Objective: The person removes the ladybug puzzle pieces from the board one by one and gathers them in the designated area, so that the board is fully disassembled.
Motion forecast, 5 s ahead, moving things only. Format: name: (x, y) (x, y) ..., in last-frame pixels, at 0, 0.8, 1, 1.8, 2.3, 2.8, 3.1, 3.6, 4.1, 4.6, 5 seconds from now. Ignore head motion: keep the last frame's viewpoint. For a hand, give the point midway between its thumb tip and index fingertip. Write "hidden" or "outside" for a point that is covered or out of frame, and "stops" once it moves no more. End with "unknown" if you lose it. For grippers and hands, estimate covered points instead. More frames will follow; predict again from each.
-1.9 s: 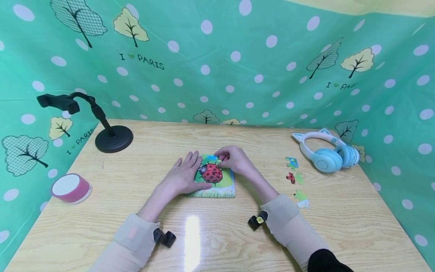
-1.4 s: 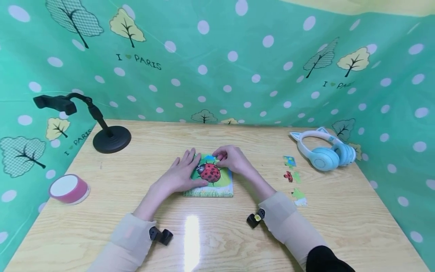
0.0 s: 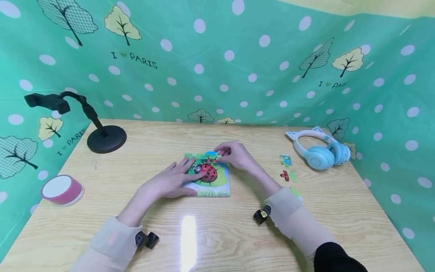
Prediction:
blue puzzle piece with red edge: (212, 157) (248, 151) (256, 152) (264, 158) stops
right hand: (213, 156) (253, 151) (261, 151) (268, 158) (269, 159) (269, 156) (267, 147) (253, 141) (236, 143) (212, 153) (203, 167)

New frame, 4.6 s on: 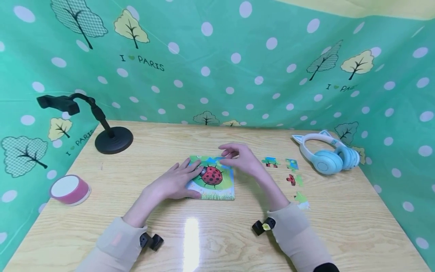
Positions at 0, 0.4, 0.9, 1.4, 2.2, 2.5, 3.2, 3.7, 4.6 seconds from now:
right hand: (218, 156) (208, 169) (209, 173) stops

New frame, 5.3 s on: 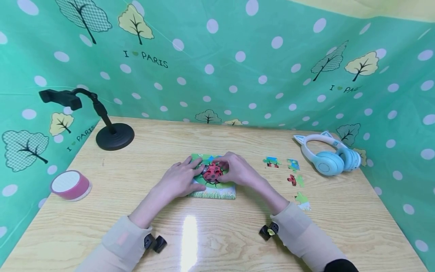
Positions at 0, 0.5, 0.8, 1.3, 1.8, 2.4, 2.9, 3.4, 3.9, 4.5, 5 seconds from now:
red black-spotted puzzle piece: (215, 172) (226, 173) (239, 172) (263, 173) (275, 174) stops
right hand: (213, 171) (225, 172) (239, 173) (263, 172) (274, 175) (276, 176) (277, 175) (277, 163) (262, 147) (236, 145) (215, 166)

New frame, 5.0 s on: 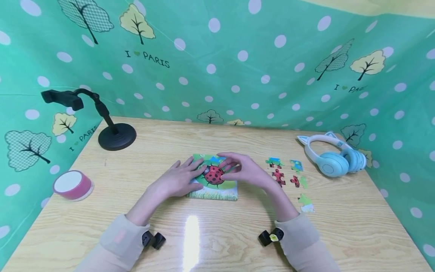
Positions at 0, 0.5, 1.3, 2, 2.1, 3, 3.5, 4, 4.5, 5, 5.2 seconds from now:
right hand: (217, 167) (213, 177) (213, 182) (215, 185) (215, 186) (214, 187) (215, 187) (213, 188) (215, 190) (215, 186) (217, 184)

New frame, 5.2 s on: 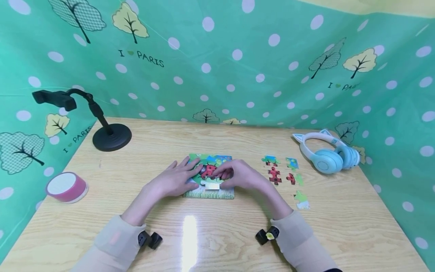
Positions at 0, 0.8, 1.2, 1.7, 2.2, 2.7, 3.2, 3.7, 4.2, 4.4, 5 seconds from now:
green and white puzzle piece with ladybug legs: (212, 184) (244, 184) (261, 186) (275, 194) (279, 196) stops
right hand: (214, 183) (244, 183) (262, 187) (277, 194) (281, 197) (280, 196) (274, 182) (257, 158) (236, 141) (228, 137) (205, 138)

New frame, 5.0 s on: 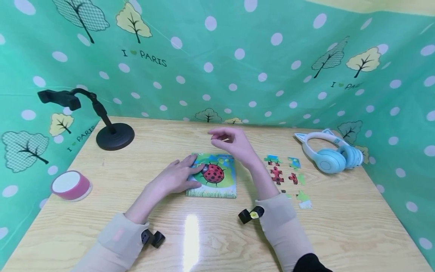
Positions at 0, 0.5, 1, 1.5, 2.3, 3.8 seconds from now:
left hand: (200, 175) (200, 175) (197, 171) (190, 163) (192, 162) unknown
right hand: (208, 137) (205, 145) (203, 153) (203, 157) (203, 161) (200, 161)

